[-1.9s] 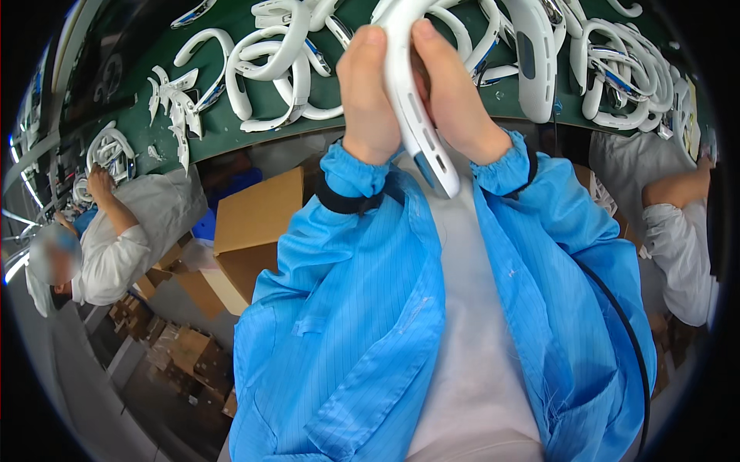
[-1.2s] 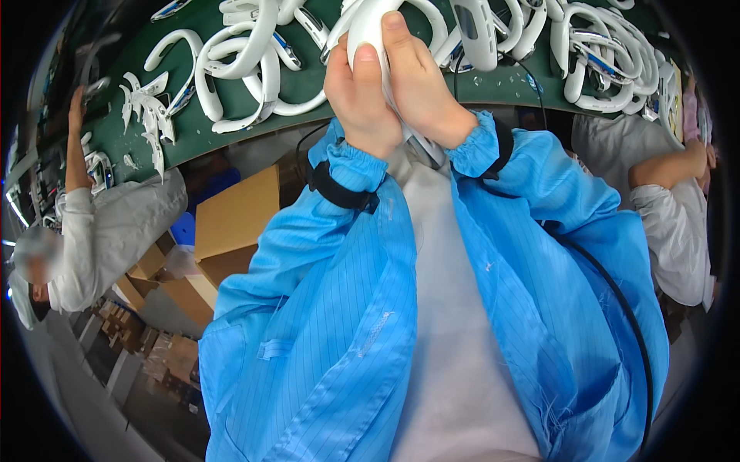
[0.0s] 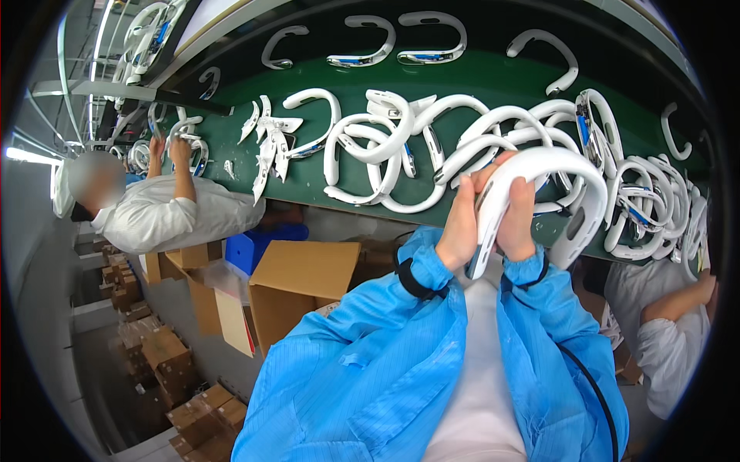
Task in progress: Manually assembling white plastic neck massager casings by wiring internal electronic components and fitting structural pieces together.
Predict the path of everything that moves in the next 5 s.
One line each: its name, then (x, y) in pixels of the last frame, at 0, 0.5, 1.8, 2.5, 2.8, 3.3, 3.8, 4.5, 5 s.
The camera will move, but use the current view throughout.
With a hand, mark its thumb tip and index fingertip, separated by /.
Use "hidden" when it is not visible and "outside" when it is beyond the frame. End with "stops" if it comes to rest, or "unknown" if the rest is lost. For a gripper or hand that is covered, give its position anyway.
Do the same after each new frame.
white neck massager with closed casing: (534, 164) (544, 162) (547, 158) (552, 172) (552, 173) (536, 173) (535, 190) (538, 188) (546, 163)
left hand: (470, 177)/(497, 169) (464, 169)/(502, 177) (482, 176)/(510, 180) (505, 246)/(507, 198) (497, 250)/(497, 199) (502, 233)/(503, 203) (431, 227)/(438, 232) (443, 235)/(454, 249) (471, 183)/(478, 179)
right hand: (514, 175)/(496, 160) (490, 180)/(491, 171) (554, 145)/(522, 150) (552, 160)/(526, 162) (540, 164)/(521, 168) (540, 163)/(520, 165) (544, 173)/(521, 171) (547, 172)/(522, 167) (534, 166)/(512, 163)

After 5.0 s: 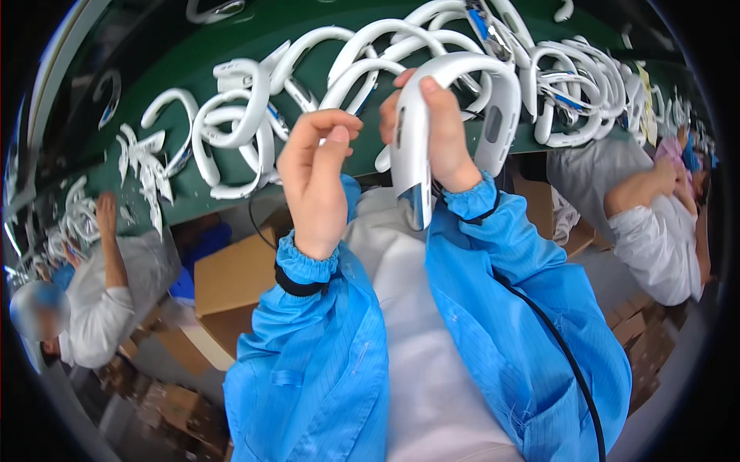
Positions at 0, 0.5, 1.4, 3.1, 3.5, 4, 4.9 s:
white neck massager with closed casing: (445, 69) (453, 85) (470, 94) (375, 80) (241, 107) (76, 107) hidden
white neck massager with exposed circuit board: (387, 27) (387, 27) (387, 27) (387, 27) (387, 27) (408, 28) (397, 16)
left hand: (343, 131)/(353, 120) (452, 185)/(415, 99) (340, 135)/(385, 105) (362, 160)/(356, 131) (224, 180)/(233, 174) (85, 213)/(95, 183) unknown
right hand: (429, 77)/(398, 82) (453, 82)/(420, 89) (370, 178)/(361, 139) (362, 100)/(345, 115) (448, 65)/(475, 61) (448, 81)/(451, 80) (446, 90)/(443, 88)

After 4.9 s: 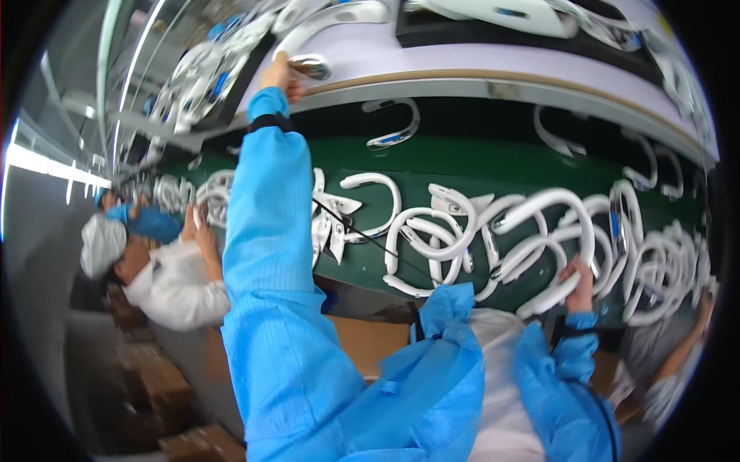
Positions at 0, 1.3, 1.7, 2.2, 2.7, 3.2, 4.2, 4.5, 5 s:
white neck massager with exposed circuit board: (557, 199) (391, 271) (381, 281) (366, 288) (365, 310) (333, 295) (334, 280) (337, 288) (319, 303)
white neck massager with exposed blue battery: (399, 125) (399, 125) (399, 125) (399, 125) (427, 144) (441, 168) (456, 204) (461, 208) (435, 206)
curved white plastic cover piece: (335, 237) (335, 237) (335, 237) (335, 237) (335, 237) (335, 237) (335, 237) (310, 258) (318, 264)
left hand: (285, 58)/(292, 81) (405, 288)/(414, 272) (389, 281)/(391, 272) (373, 288)/(376, 283) (392, 328)/(395, 325) (340, 285)/(344, 285) (327, 267)/(330, 264) (330, 274)/(334, 272) (344, 288)/(346, 284)
right hand: (576, 261)/(573, 258) (535, 274)/(531, 260) (528, 238)/(526, 223) (525, 228)/(516, 214) (461, 142)/(448, 129) (507, 195)/(501, 182) (506, 240)/(498, 231) (502, 245)/(495, 230) (469, 242)/(458, 217)

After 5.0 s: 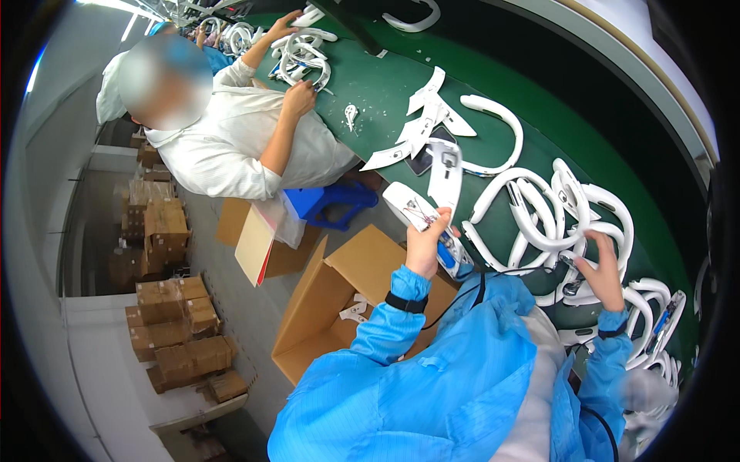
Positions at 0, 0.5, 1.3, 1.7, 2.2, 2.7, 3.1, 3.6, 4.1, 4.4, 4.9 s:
white neck massager with exposed circuit board: (419, 219) (467, 249) (537, 246) (557, 269) (567, 298) (599, 342) (604, 357) (607, 355) (610, 360) (611, 365) (613, 370)
white neck massager with exposed blue battery: (610, 225) (623, 220) (628, 235) (629, 237) (652, 351) stops
curved white plastic cover piece: (444, 173) (513, 217) (605, 232) (622, 249) (629, 282) (637, 353) (640, 375) (640, 371) (638, 379) (636, 381) (631, 379)
left hand: (445, 215)/(447, 210) (492, 259)/(494, 255) (557, 270)/(558, 263) (578, 284)/(575, 274) (587, 298)/(583, 297) (611, 356)/(613, 345) (609, 386)/(615, 358) (609, 387)/(615, 349) (607, 396)/(617, 353) (607, 404)/(619, 358) (610, 404)/(620, 355)
right hand: (580, 264)/(589, 234) (620, 247)/(622, 232) (611, 261)/(613, 237) (607, 247)/(619, 222) (633, 274)/(632, 264) (589, 378)/(580, 373) (592, 387)/(583, 385) (594, 381)/(585, 381) (592, 386)/(584, 384) (594, 389)/(585, 388) (594, 393)/(587, 389)

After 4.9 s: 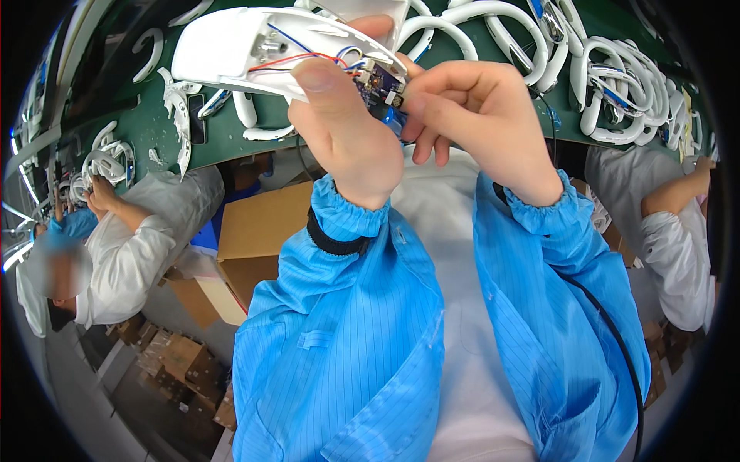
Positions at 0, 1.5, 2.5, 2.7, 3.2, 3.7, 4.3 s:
white neck massager with exposed circuit board: (289, 55) (285, 51) (371, 41) (402, 46) (380, 39) (379, 31) (372, 31)
curved white plastic cover piece: (368, 8) outside outside outside (500, 25) (478, 77) (472, 66)
left hand: (296, 79)/(375, 32) (214, 39)/outside outside/(409, 7) (352, 6)/(449, 41) (338, 48)/(439, 40) (422, 66)/(455, 30) (460, 93)/(468, 32)
right hand: (413, 106)/(401, 116) (577, 179)/(574, 165) (560, 64)/(535, 28) (479, 0)/outside (521, 84)/(510, 51) (473, 162)/(501, 100) (464, 159)/(494, 96)

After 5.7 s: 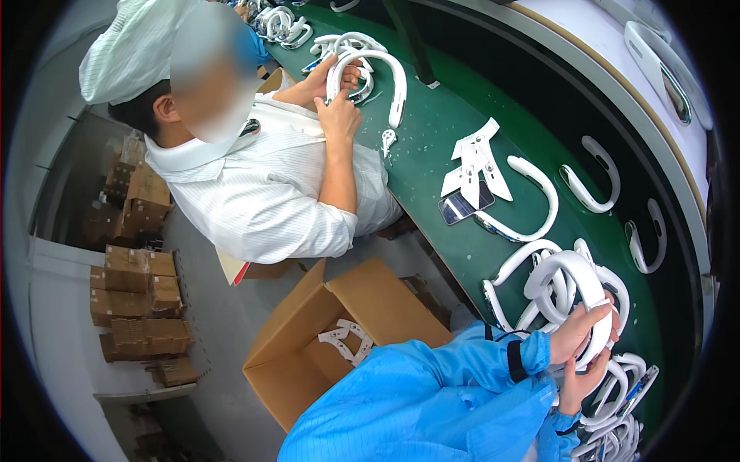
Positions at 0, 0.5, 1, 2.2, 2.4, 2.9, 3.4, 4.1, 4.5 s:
white neck massager with exposed circuit board: (578, 275) (607, 299) (613, 301) (635, 298) (632, 326) (622, 342) (613, 351) (614, 358) (612, 358)
curved white plastic cover piece: (597, 312) (608, 339) (614, 338) (607, 314) (619, 316) (613, 338) (588, 370) (599, 360) (599, 360)
left hand: (606, 303)/(611, 300) (618, 356)/(621, 331) (626, 340)/(627, 324) (613, 326)/(606, 299) (621, 326)/(617, 312) (638, 322)/(625, 320) (591, 358)/(586, 368) (619, 335)/(613, 343) (619, 337)/(614, 339)
right hand: (570, 358)/(595, 340) (577, 374)/(616, 352) (589, 368)/(619, 363) (578, 359)/(600, 329) (614, 363)/(607, 333) (621, 363)/(614, 333) (606, 373)/(592, 358) (607, 374)/(594, 347) (604, 374)/(593, 347)

